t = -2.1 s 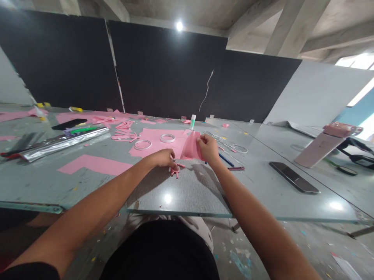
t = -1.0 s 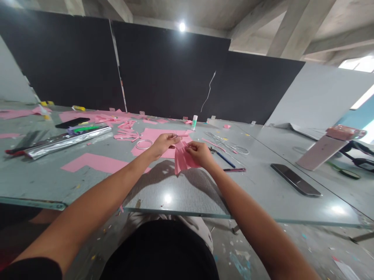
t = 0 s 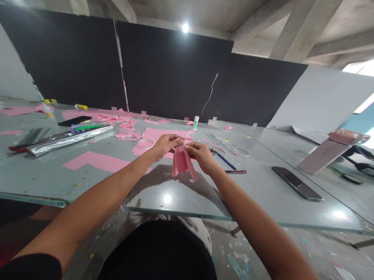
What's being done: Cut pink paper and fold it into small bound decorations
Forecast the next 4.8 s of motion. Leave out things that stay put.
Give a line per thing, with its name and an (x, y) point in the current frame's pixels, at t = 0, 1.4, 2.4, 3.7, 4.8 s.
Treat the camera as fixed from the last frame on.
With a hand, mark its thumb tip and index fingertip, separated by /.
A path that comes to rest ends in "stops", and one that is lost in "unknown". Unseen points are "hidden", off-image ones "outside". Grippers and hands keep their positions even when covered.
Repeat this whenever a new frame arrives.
small pink-wrapped wire frame: (182, 142) (188, 142) (190, 140) (185, 142) (187, 139)
right hand: (185, 146)/(185, 150) (184, 147)/(186, 148) (189, 141)/(190, 141) (182, 148)/(183, 150) (185, 144)/(188, 149)

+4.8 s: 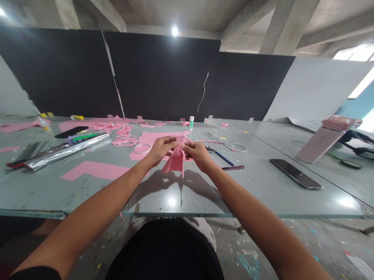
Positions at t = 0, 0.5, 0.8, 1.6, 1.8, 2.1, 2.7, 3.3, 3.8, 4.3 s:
folded pink paper piece: (175, 159) (175, 160) (174, 158) (171, 159) (171, 161) (176, 161) (186, 145) (180, 161) (178, 151) (174, 153)
small pink-wrapped wire frame: (182, 141) (181, 140) (179, 139) (182, 140) (182, 142) (186, 143) (197, 134) (182, 140) (171, 138) (170, 138)
left hand: (180, 142)/(179, 142) (181, 143)/(180, 140) (179, 139)/(178, 141) (182, 142)/(176, 141) (184, 144)/(177, 144) (186, 149)/(182, 144) (186, 156)/(186, 154) (184, 144)/(181, 145) (175, 136)/(172, 139) (172, 136)/(169, 136)
right hand: (179, 145)/(184, 150) (182, 145)/(181, 150) (180, 146)/(179, 151) (177, 151)/(180, 151) (177, 150)/(181, 152) (181, 149)/(185, 151) (193, 138)/(194, 140) (180, 146)/(180, 147) (186, 149)/(184, 146) (184, 148)/(181, 145)

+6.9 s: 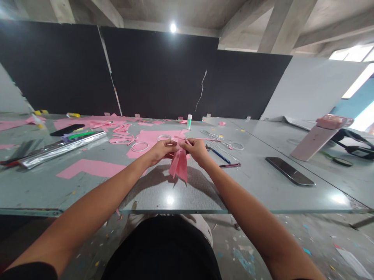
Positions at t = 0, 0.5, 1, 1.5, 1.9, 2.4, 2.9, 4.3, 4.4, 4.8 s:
folded pink paper piece: (179, 164) (180, 158) (180, 156) (175, 154) (177, 150) (171, 140) (172, 138) (177, 155) (177, 155) (184, 159)
small pink-wrapped wire frame: (179, 144) (179, 139) (177, 139) (177, 139) (175, 137) (160, 125) (157, 122) (180, 137) (180, 137) (177, 142)
left hand: (182, 148)/(177, 147) (178, 142)/(174, 144) (181, 142)/(174, 143) (179, 141)/(175, 143) (177, 140)/(173, 137) (167, 131)/(165, 132) (163, 128)/(162, 129) (180, 145)/(178, 141) (180, 145)/(178, 140) (183, 148)/(179, 144)
right hand: (180, 143)/(186, 149) (178, 144)/(180, 144) (179, 143)/(182, 147) (177, 144)/(181, 141) (170, 149)/(176, 146) (166, 151)/(171, 149) (180, 141)/(178, 150) (176, 143)/(182, 145) stops

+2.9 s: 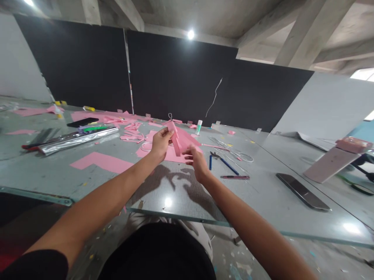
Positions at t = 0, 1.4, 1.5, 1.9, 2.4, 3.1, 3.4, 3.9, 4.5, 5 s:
folded pink paper piece: (183, 141) (186, 158) (186, 159) (192, 164) (186, 146) (184, 149) (183, 149) (183, 161) (182, 161) (181, 163)
small pink-wrapped wire frame: (170, 124) (191, 141) (191, 141) (187, 146) (173, 136) (174, 138) (172, 134) (184, 142) stops
left hand: (175, 130)/(174, 131) (190, 149)/(188, 144) (190, 149)/(189, 144) (193, 152)/(189, 148) (179, 138)/(175, 138) (180, 139)/(177, 139) (179, 137)/(175, 138) (189, 145)/(181, 147) (189, 144)/(183, 145) (189, 147)/(186, 147)
right hand: (190, 145)/(187, 153) (187, 147)/(192, 150) (187, 147)/(193, 150) (189, 147)/(191, 150) (186, 152)/(187, 145) (189, 152)/(188, 152) (198, 150)/(192, 149) (183, 152)/(186, 155) stops

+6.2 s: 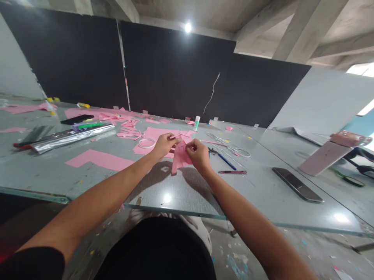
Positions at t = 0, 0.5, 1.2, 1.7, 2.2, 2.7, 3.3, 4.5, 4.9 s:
folded pink paper piece: (181, 156) (179, 155) (184, 155) (192, 134) (184, 150) (180, 151) (177, 156) (187, 148) (187, 148)
small pink-wrapped wire frame: (179, 138) (180, 137) (169, 127) (180, 136) (183, 139) (179, 135) (181, 139) stops
left hand: (184, 140)/(176, 141) (183, 140)/(175, 140) (172, 125)/(169, 127) (179, 134)/(178, 135) (183, 140)/(182, 142) (180, 134)/(176, 136) (185, 141)/(179, 141) (186, 143)/(177, 140) (186, 143)/(185, 144)
right hand: (188, 148)/(187, 148) (187, 149)/(181, 147) (194, 150)/(191, 141) (188, 145)/(191, 144) (191, 141)/(190, 140) (186, 147)/(190, 146) (182, 146)/(186, 147) (184, 144)/(184, 144) (187, 146)/(187, 147)

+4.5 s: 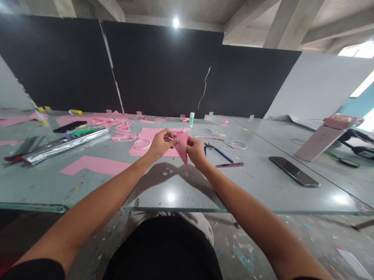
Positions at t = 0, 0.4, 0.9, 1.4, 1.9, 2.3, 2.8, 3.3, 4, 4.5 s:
folded pink paper piece: (182, 146) (182, 147) (182, 147) (182, 147) (179, 145) (170, 146) (178, 153) (174, 158) (176, 164) (182, 159)
small pink-wrapped wire frame: (174, 135) (176, 137) (174, 136) (174, 135) (171, 133) (166, 130) (161, 130) (167, 134) (165, 145) (172, 145)
left hand: (181, 142)/(172, 139) (181, 141)/(180, 142) (180, 137)/(176, 139) (179, 136)/(175, 139) (176, 134)/(171, 137) (170, 131)/(167, 133) (161, 123)/(161, 128) (169, 132)/(167, 135) (169, 145)/(167, 141) (177, 150)/(176, 147)
right hand: (179, 143)/(179, 143) (182, 144)/(182, 145) (184, 140)/(187, 144) (183, 141)/(186, 145) (182, 140)/(182, 144) (175, 153)/(172, 138) (180, 150)/(182, 149) (183, 160)/(179, 154) (178, 163)/(181, 158) (182, 153)/(182, 148)

